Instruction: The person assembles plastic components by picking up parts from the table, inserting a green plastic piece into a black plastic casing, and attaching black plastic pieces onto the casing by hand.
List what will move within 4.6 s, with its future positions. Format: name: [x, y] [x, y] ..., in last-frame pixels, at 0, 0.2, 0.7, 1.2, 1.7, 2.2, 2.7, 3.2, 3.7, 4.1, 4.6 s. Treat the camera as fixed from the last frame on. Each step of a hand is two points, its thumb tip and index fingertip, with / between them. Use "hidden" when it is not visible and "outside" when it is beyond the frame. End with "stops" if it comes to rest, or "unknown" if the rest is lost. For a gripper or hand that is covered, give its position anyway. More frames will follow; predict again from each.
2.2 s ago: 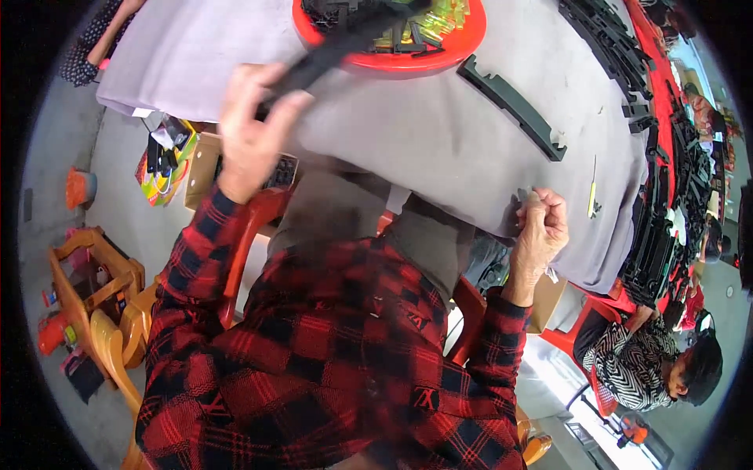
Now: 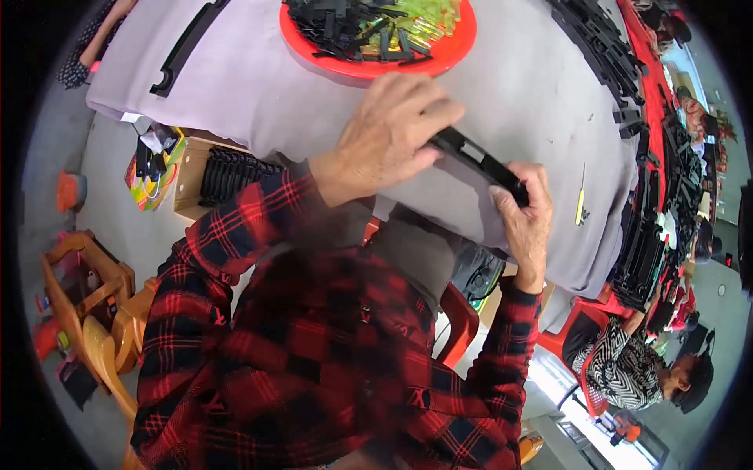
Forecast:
long black plastic casing: [468, 150] [448, 153] [452, 153] [449, 150] [452, 150] [453, 162] [454, 166] [457, 167] stops
green plastic vial: hidden hidden hidden hidden hidden [482, 151] [462, 164] stops
left hand: [432, 147]/[456, 110] [408, 156]/[424, 127] [415, 162]/[431, 128] [416, 161]/[433, 128] [414, 160]/[432, 130] [413, 179]/[427, 147] [429, 183]/[450, 141] [431, 182]/[450, 147] stops
right hand: [497, 189]/[508, 169] [486, 185]/[494, 163] [460, 42]/[460, 35] [441, 33]/[444, 30] [442, 33]/[443, 30] [489, 157]/[487, 146] [470, 168]/[478, 160] [474, 167]/[480, 175] [474, 165]/[477, 173] [467, 175]/[476, 170] [441, 182]/[471, 166]

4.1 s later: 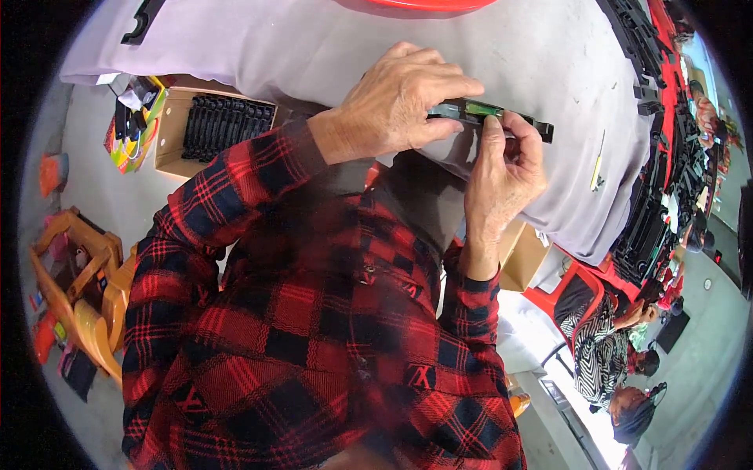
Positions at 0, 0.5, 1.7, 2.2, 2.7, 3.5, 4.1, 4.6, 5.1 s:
small black plastic cover strip: hidden hidden hidden hidden hidden hidden hidden outside [488, 153]
left hand: [447, 125]/[475, 92] [445, 124]/[476, 94] [445, 129]/[472, 95] [446, 122]/[476, 89] [425, 121]/[445, 67] outside outside outside [452, 153]/[469, 152]
right hand: [490, 122]/[499, 119] [461, 128]/[494, 113] [465, 150]/[468, 118] [465, 148]/[468, 124] [544, 168]/[546, 167] [529, 157]/[529, 155] [526, 155]/[526, 155] [531, 154]/[530, 157] [495, 156]/[487, 155]

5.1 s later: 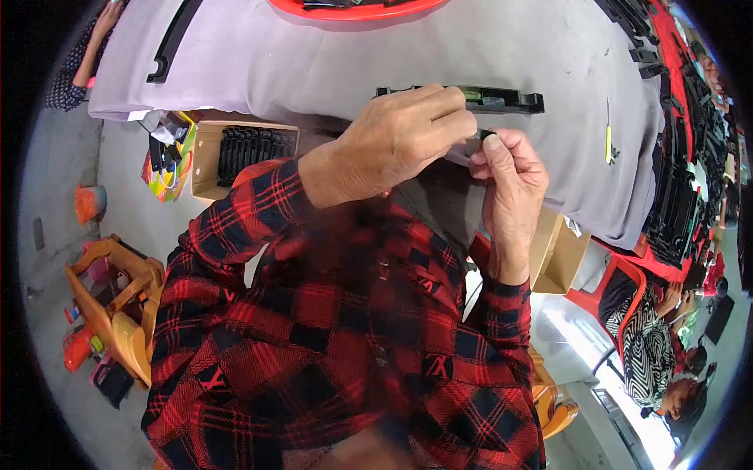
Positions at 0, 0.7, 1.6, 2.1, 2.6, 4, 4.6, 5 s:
small black plastic cover strip: [480, 134] [479, 136] [479, 98] [474, 100] [474, 101] [468, 102] [460, 100] [458, 99]
left hand: [446, 140]/[456, 133] [462, 151]/[460, 138] [437, 113]/[452, 72] [441, 119]/[457, 78] [444, 118]/[459, 77] [431, 128]/[453, 106] [430, 130]/[451, 106] [424, 131]/[446, 107]
right hand: [489, 137]/[483, 137] [489, 137]/[493, 138] [499, 92]/[499, 102] [494, 91]/[495, 103] [494, 92]/[495, 102] [476, 105]/[487, 101] [463, 124]/[461, 103] [464, 125]/[460, 104]

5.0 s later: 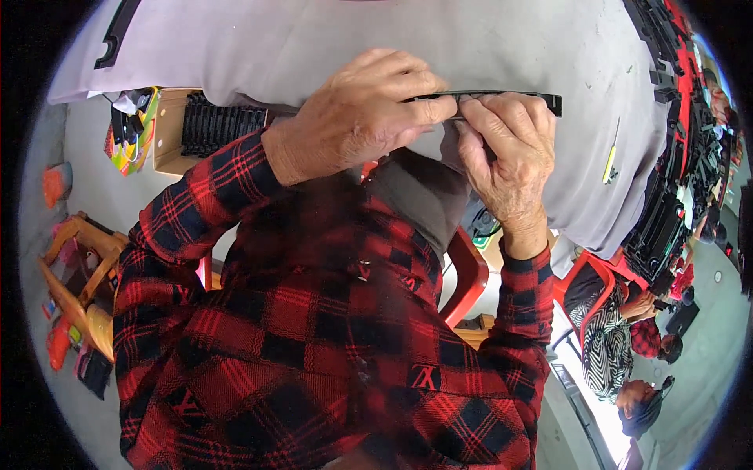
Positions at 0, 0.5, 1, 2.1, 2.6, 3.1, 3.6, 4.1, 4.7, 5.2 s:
long black plastic casing: [471, 99] [472, 100] [473, 98] [483, 93] [489, 100] [489, 99] [477, 97] [477, 108] stops
small black plastic cover strip: [466, 99] [464, 100] hidden hidden [495, 99] hidden hidden hidden hidden hidden
left hand: [419, 128]/[451, 107] [419, 127]/[455, 108] [419, 123]/[450, 105] [451, 128]/[489, 114] [452, 129]/[487, 115] [458, 134]/[502, 118] [476, 92]/[484, 73] stops
right hand: [467, 128]/[468, 106] [465, 130]/[464, 108] [465, 127]/[464, 107] [481, 126]/[489, 102] [519, 122]/[533, 107] [534, 108]/[562, 101] [504, 97]/[537, 91] [499, 90]/[529, 79] [497, 87]/[516, 90] [495, 88]/[514, 88]

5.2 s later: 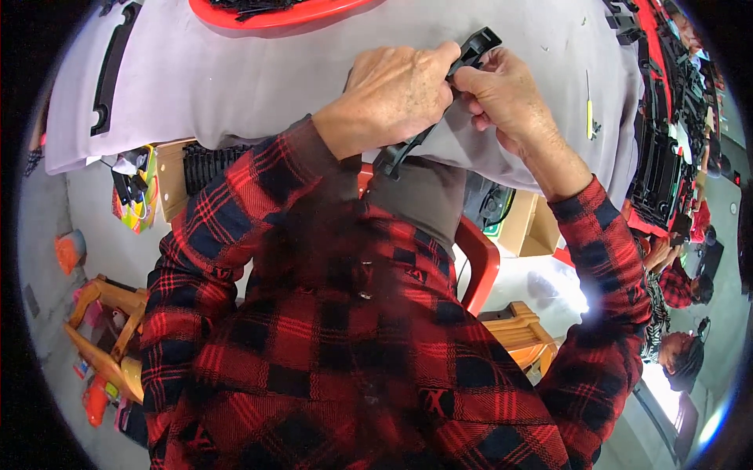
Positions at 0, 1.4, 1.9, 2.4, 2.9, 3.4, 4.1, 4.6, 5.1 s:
small black plastic cover strip: hidden hidden [443, 91] [433, 97] [445, 110] [445, 101] [431, 99] stops
small grey metal blade: hidden hidden [478, 77] [467, 109] [455, 144] hidden hidden hidden hidden
left hand: [438, 84]/[439, 66] [436, 81]/[431, 64] [439, 87]/[432, 67] [405, 116]/[428, 86] [415, 98]/[452, 85] [388, 104]/[409, 76] [403, 128]/[432, 70] [409, 135]/[415, 64] [410, 128]/[430, 84]
right hand: [452, 75]/[471, 70] [447, 71]/[471, 73] [484, 69]/[488, 70] [470, 85]/[454, 74] [456, 146]/[461, 115] [490, 130]/[519, 100] [461, 134]/[479, 106] [455, 131]/[472, 104] [455, 131]/[470, 104]

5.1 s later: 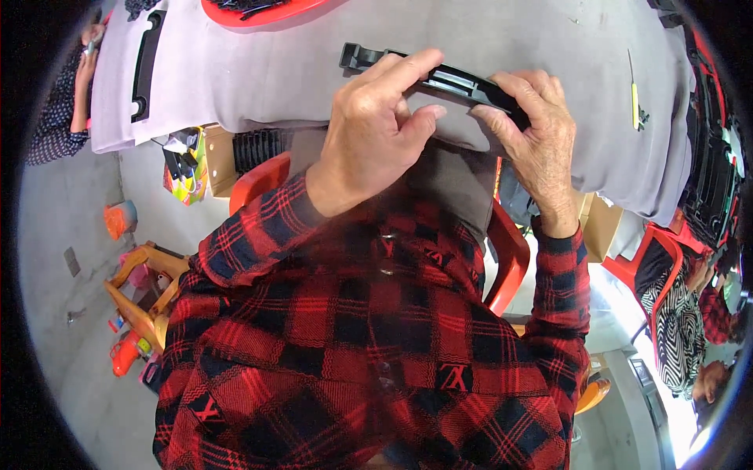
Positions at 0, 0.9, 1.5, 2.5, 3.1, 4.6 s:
long black plastic casing: [445, 80] [463, 84] [460, 71] [456, 75] [455, 72] [446, 79]
small black plastic cover strip: [451, 79] [466, 82] [468, 68] hidden hidden hidden
left hand: [426, 108]/[440, 60] [448, 94]/[461, 60] [458, 87]/[457, 57] [458, 92]/[475, 58] [456, 91]/[466, 72] [448, 94]/[464, 75]
right hand: [477, 112]/[493, 82] [519, 109]/[547, 80] [506, 70]/[563, 47] [500, 72]/[521, 43] [495, 66]/[517, 38] [487, 69]/[503, 34]

